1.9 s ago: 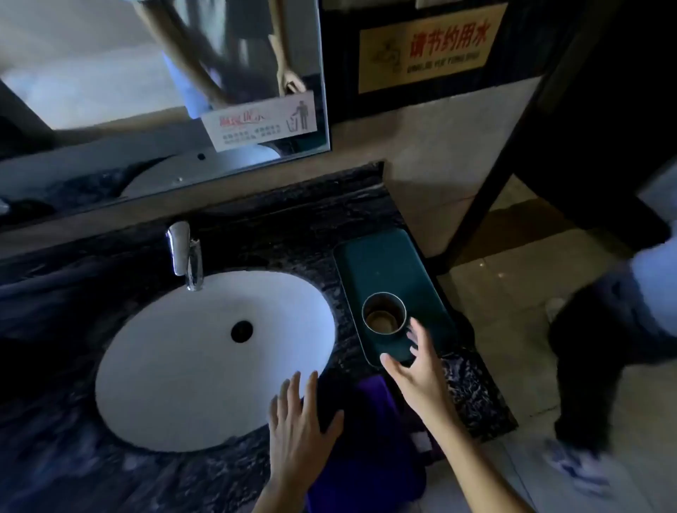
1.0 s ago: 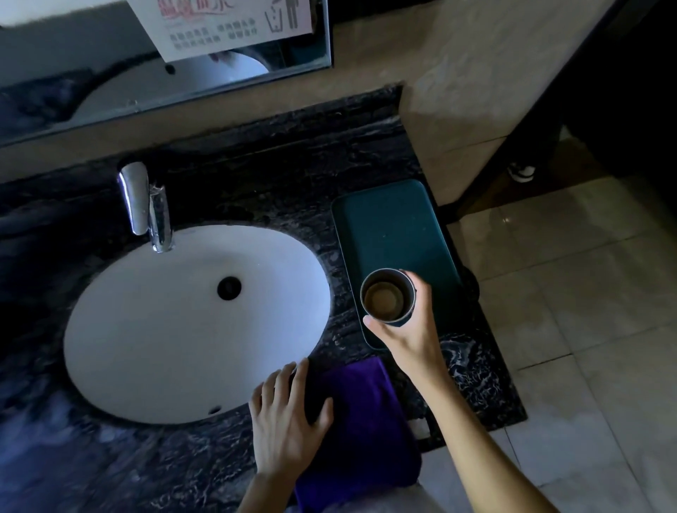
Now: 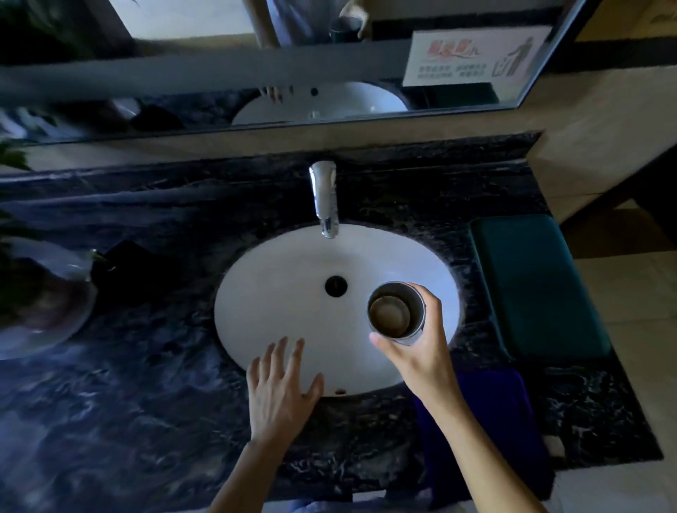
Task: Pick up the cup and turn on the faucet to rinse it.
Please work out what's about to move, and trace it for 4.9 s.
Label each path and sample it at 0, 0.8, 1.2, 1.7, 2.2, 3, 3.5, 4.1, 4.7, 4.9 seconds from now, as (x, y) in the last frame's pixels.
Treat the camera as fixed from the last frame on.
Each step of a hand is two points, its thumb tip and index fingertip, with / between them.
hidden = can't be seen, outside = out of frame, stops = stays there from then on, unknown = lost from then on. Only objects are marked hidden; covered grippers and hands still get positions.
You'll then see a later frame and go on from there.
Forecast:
dark green metal cup: (397, 312) (327, 294) (319, 277) (293, 267) (285, 265) (288, 268) (304, 264) (329, 256) (326, 261) (327, 262)
left hand: (319, 377)/(297, 348) (329, 325)/(302, 278) (331, 298)/(307, 259) (315, 282)/(286, 246) (308, 284)/(280, 247) (308, 284)/(283, 251) (320, 282)/(301, 245) (341, 270)/(324, 243) (341, 274)/(323, 247) (340, 277)/(323, 251)
right hand: (370, 335)/(400, 286) (310, 316)/(332, 268) (301, 298)/(321, 255) (353, 208)/(345, 209) (323, 201)/(317, 211) (321, 190)/(319, 201) (354, 262)/(346, 263) (343, 252)/(333, 252) (358, 265)/(352, 258) (358, 267)/(354, 259)

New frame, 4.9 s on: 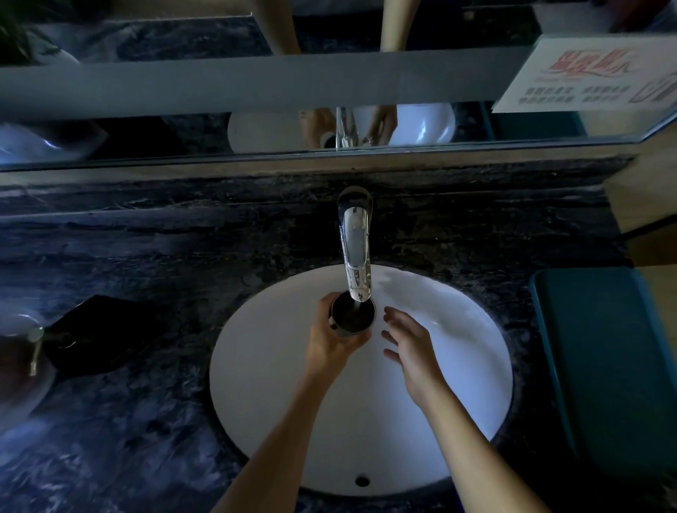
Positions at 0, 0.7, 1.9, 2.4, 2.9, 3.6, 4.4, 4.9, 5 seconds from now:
dark green metal cup: (352, 314) (357, 316) (362, 314) (351, 313) (340, 318) (360, 317) (371, 315) (357, 324) (358, 323)
left hand: (368, 331)/(348, 299) (372, 335)/(353, 302) (357, 315)/(345, 308) (331, 307)/(344, 305) (329, 301)/(350, 306) (337, 298)/(360, 300) (353, 290)/(381, 294) (349, 299)/(373, 308) (352, 298)/(373, 306)
right hand: (391, 322)/(385, 307) (447, 428)/(447, 407) (405, 333)/(403, 318) (357, 315)/(365, 287) (358, 310)/(359, 325) (362, 298)/(360, 291) (387, 305)/(370, 311) (376, 308)/(362, 319) (377, 310)/(364, 319)

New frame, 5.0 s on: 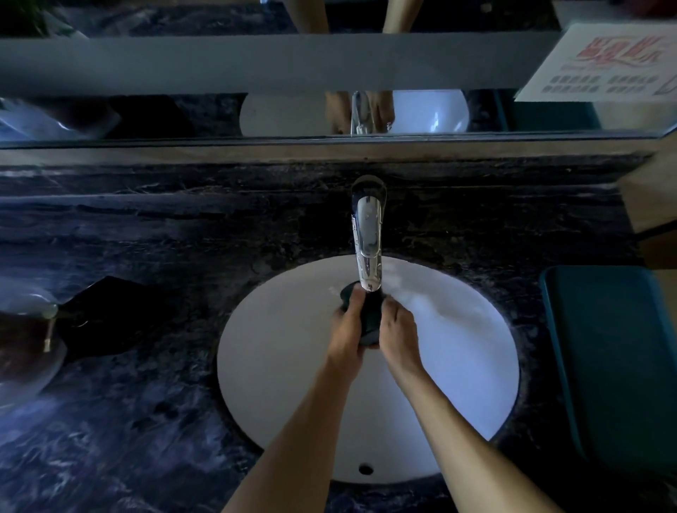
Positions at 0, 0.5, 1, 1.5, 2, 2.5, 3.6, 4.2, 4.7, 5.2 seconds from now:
dark green metal cup: (366, 314) (367, 303) (360, 307) (368, 303) (366, 303) (368, 307) (368, 304) (365, 310) (364, 302) (361, 301)
left hand: (361, 289)/(382, 298) (376, 323)/(361, 282) (371, 333)/(355, 292) (365, 337)/(339, 289) (366, 331)/(340, 288) (371, 335)/(362, 291) (386, 325)/(361, 292) (342, 291)/(357, 298) (352, 286)/(360, 283) (366, 282)/(366, 288)
right hand: (386, 302)/(372, 310) (388, 293)/(368, 288) (373, 311)/(366, 290) (377, 309)/(373, 290) (375, 309)/(370, 291) (380, 313)/(367, 294) (366, 305)/(369, 283) (379, 292)/(372, 288) (378, 287)/(380, 285) (376, 291)/(371, 276)

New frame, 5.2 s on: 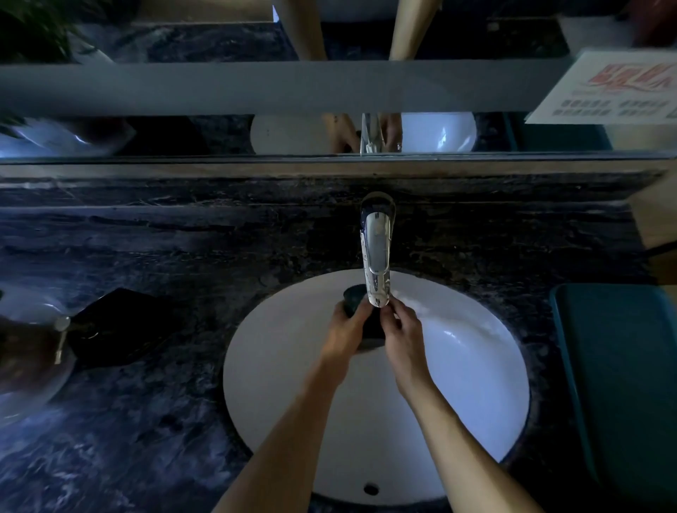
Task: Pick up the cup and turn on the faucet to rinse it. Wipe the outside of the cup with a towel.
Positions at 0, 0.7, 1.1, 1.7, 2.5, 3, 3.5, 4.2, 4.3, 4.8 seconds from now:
dark green metal cup: (367, 315) (368, 320) (372, 338) (366, 367) (315, 343) (311, 341) (307, 343) (350, 386) (366, 402) (419, 467)
left hand: (373, 297)/(373, 302) (361, 307)/(368, 309) (374, 318)/(381, 326) (369, 346)/(371, 355) (332, 372)/(302, 328) (331, 367)/(302, 324) (327, 371)/(300, 329) (363, 421)/(347, 375) (383, 436)/(366, 388) (441, 493)/(413, 441)
right hand: (383, 306)/(378, 290) (389, 307)/(377, 314) (382, 319)/(382, 325) (381, 345)/(373, 354) (384, 254)/(381, 274) (380, 254)/(374, 275) (377, 267)/(379, 293) (509, 424)/(494, 409) (534, 469)/(520, 446) outside

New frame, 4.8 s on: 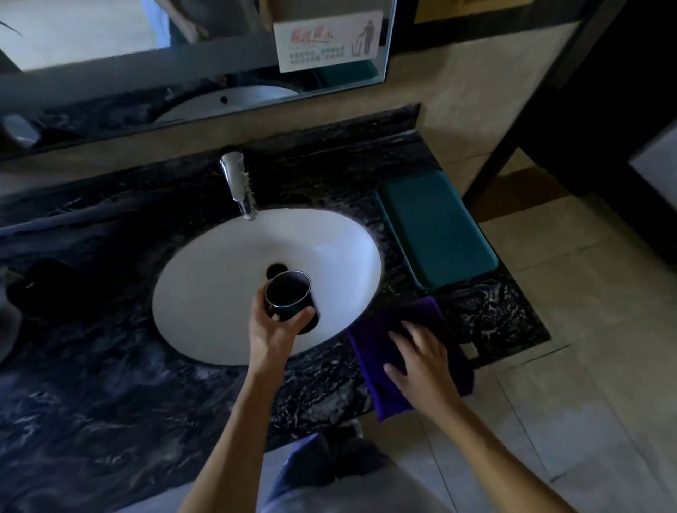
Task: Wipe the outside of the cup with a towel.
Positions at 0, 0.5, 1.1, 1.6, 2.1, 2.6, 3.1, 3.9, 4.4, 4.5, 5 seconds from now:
dark green metal cup: (291, 298) (295, 305) (298, 301) (258, 276) (247, 264) (239, 258) (241, 259) (249, 257) (265, 259) (261, 263) (271, 261)
purple towel: (407, 356) (410, 357) (387, 334) (308, 280) (285, 285) (272, 278) (273, 272) (265, 271) (267, 291) (270, 303) (243, 252)
left hand: (310, 311)/(283, 283) (314, 315)/(286, 290) (307, 294)/(290, 280) (254, 255)/(266, 257) (245, 248)/(267, 262) (231, 240)/(258, 269) (228, 233)/(261, 248) (227, 238)/(230, 222) (229, 245)/(255, 246) (232, 247)/(259, 250) (235, 246)/(242, 236)
right hand: (385, 368)/(393, 336) (371, 363)/(403, 314) (390, 300)/(396, 292) (304, 244)/(295, 242) (264, 244)/(264, 240) (247, 248)/(262, 223) (253, 231)/(258, 226) (245, 243)/(255, 216) (261, 238)/(272, 208) (254, 244)/(268, 211) (261, 244)/(275, 216)

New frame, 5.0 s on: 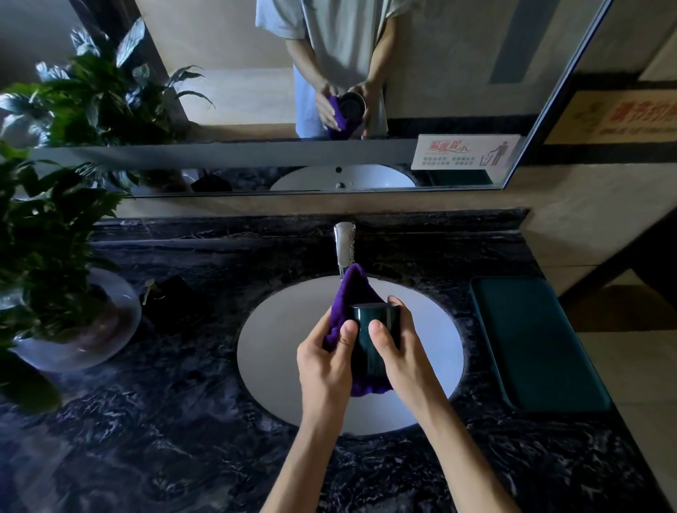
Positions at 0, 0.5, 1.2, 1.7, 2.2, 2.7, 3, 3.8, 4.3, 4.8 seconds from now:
dark green metal cup: (373, 340) (387, 339) (386, 324) (380, 322) (369, 336) (373, 345) (372, 341) (390, 361) (401, 365) (409, 365)
purple towel: (348, 323) (356, 339) (357, 328) (351, 327) (339, 340) (335, 341) (329, 324) (344, 361) (354, 365) (369, 393)
left hand: (349, 320)/(354, 309) (337, 314)/(359, 309) (369, 322)/(349, 281) (367, 325)/(341, 282) (335, 310)/(344, 288) (324, 309)/(344, 301) (327, 312)/(329, 285) (361, 358)/(367, 351) (371, 345)/(367, 326) (381, 371)/(396, 362)
right hand: (372, 324)/(384, 296) (387, 319)/(391, 297) (380, 312)/(392, 288) (381, 315)/(393, 283) (369, 326)/(378, 299) (368, 333)/(369, 303) (366, 348)/(375, 299) (376, 372)/(364, 322) (404, 331)/(378, 331) (409, 314)/(363, 344)

